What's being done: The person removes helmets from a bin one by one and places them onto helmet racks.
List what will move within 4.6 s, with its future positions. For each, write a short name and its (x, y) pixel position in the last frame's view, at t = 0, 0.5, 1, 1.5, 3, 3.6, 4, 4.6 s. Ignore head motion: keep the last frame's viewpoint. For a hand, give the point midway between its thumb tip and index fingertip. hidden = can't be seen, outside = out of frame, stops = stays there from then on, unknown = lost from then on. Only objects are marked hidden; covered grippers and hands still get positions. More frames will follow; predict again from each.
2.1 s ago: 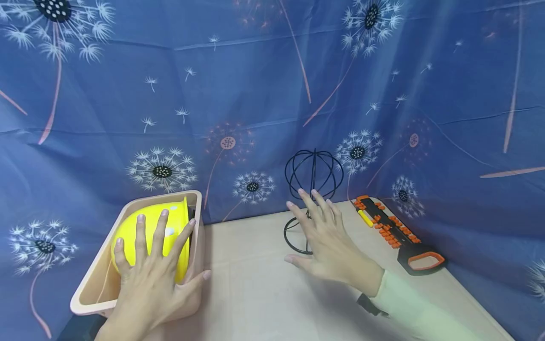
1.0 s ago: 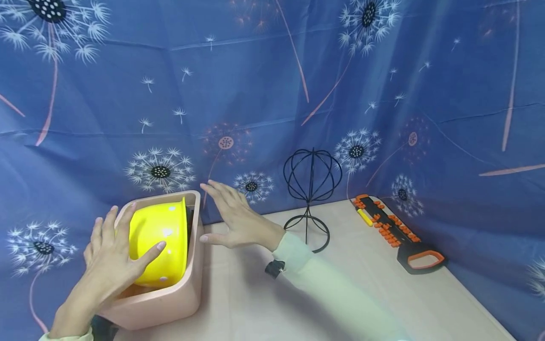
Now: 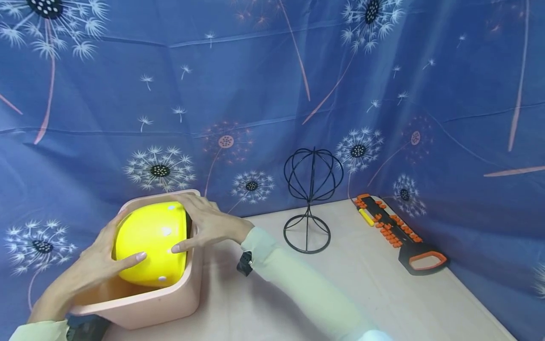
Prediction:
yellow hard hat: (152, 243) (151, 245) (151, 244) (150, 245) (150, 241) (169, 238) (170, 247) (170, 247)
pink plastic bin: (141, 270) (141, 270) (141, 270) (141, 270) (141, 270) (151, 267) (154, 267) (164, 271)
left hand: (135, 230) (136, 242) (137, 240) (134, 241) (126, 238) (146, 225) (154, 224) (154, 249)
right hand: (172, 223) (176, 227) (178, 229) (179, 232) (156, 223) (184, 214) (184, 225) (182, 226)

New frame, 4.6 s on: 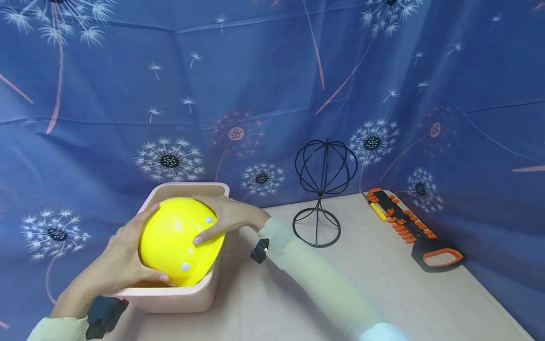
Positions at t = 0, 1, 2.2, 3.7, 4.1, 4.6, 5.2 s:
yellow hard hat: (181, 241) (177, 226) (216, 195) (276, 166) (296, 155) (311, 133) (334, 126)
left hand: (165, 241) (142, 227) (175, 180) (239, 143) (263, 131) (282, 104) (309, 97)
right hand: (192, 219) (198, 200) (257, 182) (320, 166) (344, 157) (358, 135) (380, 130)

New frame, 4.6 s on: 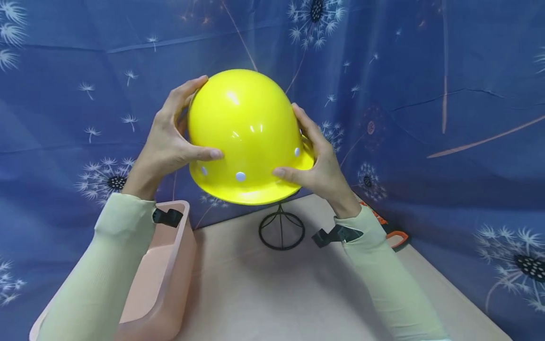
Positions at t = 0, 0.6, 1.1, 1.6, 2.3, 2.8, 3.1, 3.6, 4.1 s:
yellow hard hat: (247, 137) (268, 129) (273, 128) (270, 137) (283, 160) (284, 169) stops
left hand: (216, 113) (241, 104) (248, 103) (251, 114) (270, 140) (272, 149) stops
right hand: (289, 135) (309, 129) (312, 127) (307, 138) (316, 162) (314, 173) stops

